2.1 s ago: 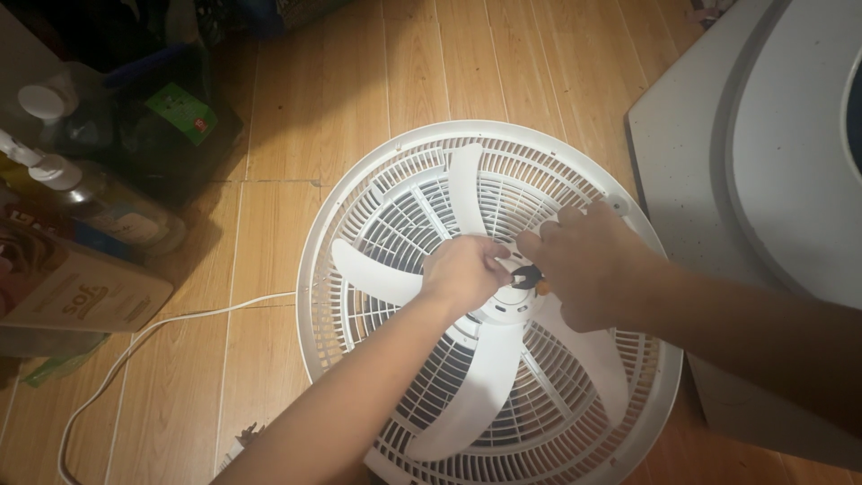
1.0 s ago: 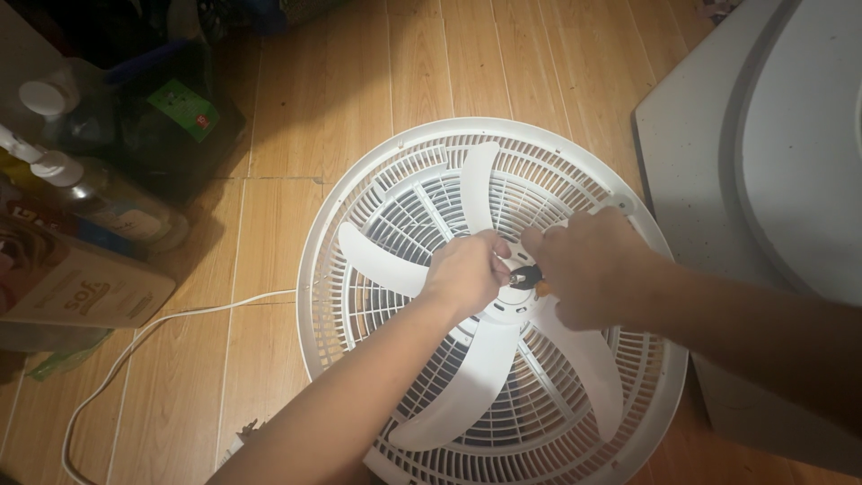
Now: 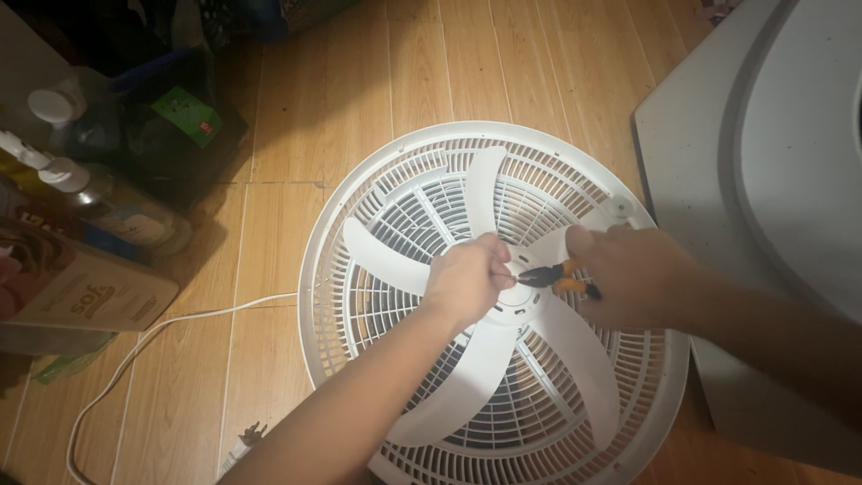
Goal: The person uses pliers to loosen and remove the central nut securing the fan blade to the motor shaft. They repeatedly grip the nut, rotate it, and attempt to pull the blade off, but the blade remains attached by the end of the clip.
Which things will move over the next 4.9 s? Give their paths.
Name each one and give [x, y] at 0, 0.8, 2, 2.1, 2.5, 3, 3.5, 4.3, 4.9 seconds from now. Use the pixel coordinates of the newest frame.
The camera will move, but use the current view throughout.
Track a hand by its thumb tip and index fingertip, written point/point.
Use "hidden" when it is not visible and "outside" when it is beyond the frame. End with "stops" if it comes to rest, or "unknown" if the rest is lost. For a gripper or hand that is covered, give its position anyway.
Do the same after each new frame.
orange and black pliers: [563, 276] [581, 275] [538, 288] [537, 287] [537, 288] [540, 287] [540, 290] [538, 290] [544, 293]
left hand: [503, 276]/[503, 261] [498, 285]/[496, 252] [484, 286]/[495, 250] [487, 280]/[494, 251] [495, 277]/[492, 249] [500, 278]/[485, 252] [491, 263]/[483, 248] [482, 346]/[467, 291] [502, 284]/[491, 283]
right hand: [582, 300]/[586, 260] [604, 325]/[592, 286] [560, 330]/[553, 302] [562, 331]/[554, 303] [561, 331]/[552, 301] [557, 321]/[569, 293] [553, 325]/[547, 283] [549, 329]/[541, 275] [562, 325]/[560, 280]

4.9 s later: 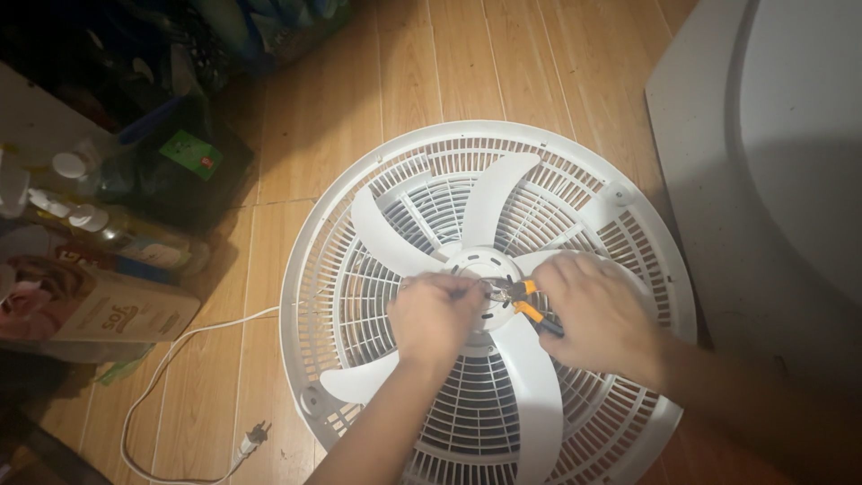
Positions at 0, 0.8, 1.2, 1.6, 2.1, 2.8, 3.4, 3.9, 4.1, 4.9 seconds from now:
right hand: [546, 330]/[542, 284] [544, 318]/[544, 293] [543, 312]/[533, 296] [545, 315]/[531, 294] [540, 317]/[527, 288] [540, 321]/[530, 291] [540, 328]/[538, 304] [533, 324]/[537, 305] stops

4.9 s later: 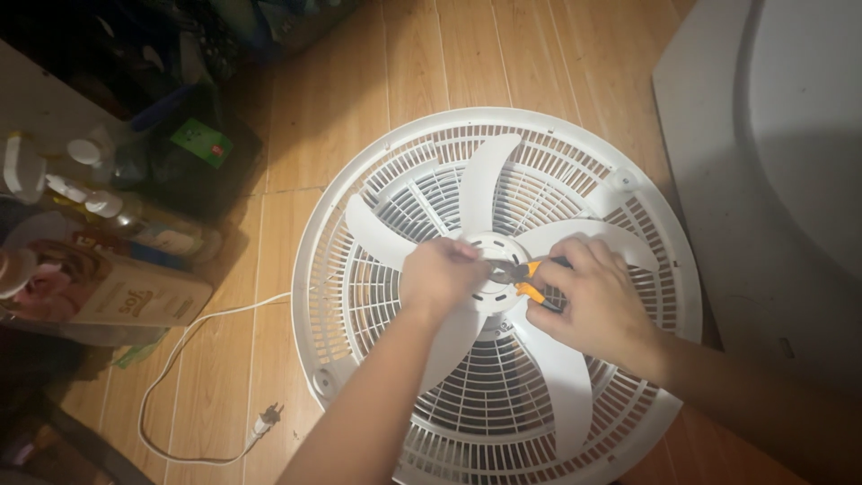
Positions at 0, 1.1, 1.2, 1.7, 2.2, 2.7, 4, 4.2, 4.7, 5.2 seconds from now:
left hand: [483, 269]/[472, 261] [482, 261]/[475, 256] [482, 261]/[474, 256] [485, 264]/[478, 254] [484, 266]/[480, 255] [471, 255]/[470, 247] [478, 268]/[470, 274] stops
right hand: [534, 309]/[537, 286] [531, 306]/[539, 286] [533, 307]/[537, 284] [535, 318]/[540, 263] [534, 320]/[546, 280] [534, 320]/[546, 280] [543, 305]/[539, 276] [540, 314]/[536, 275] [539, 311]/[533, 259] [530, 316]/[540, 273]

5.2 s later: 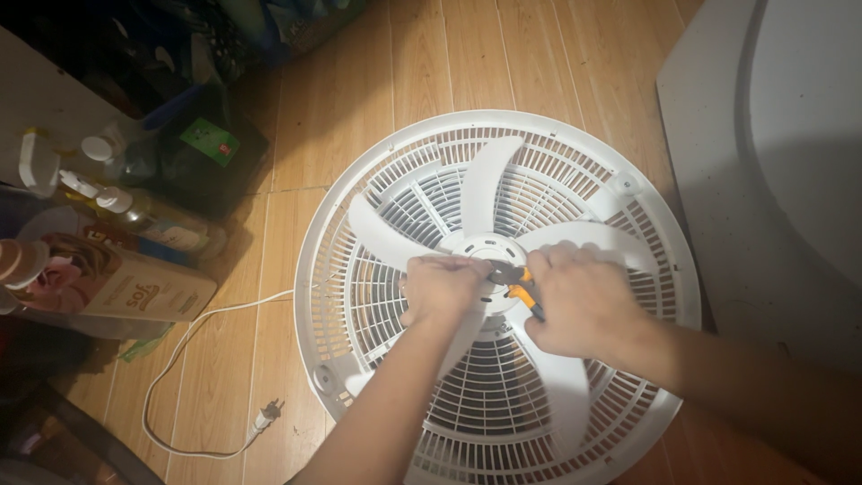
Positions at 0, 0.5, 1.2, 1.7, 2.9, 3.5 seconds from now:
left hand: [487, 268]/[481, 271] [492, 273]/[480, 273] [479, 398]/[475, 388] [484, 365]/[448, 325] [488, 266]/[474, 271] [439, 257]/[428, 212]
right hand: [536, 319]/[546, 277] [537, 322]/[549, 282] [537, 320]/[549, 274] [543, 318]/[550, 280] [559, 307]/[533, 279] [550, 318]/[535, 280]

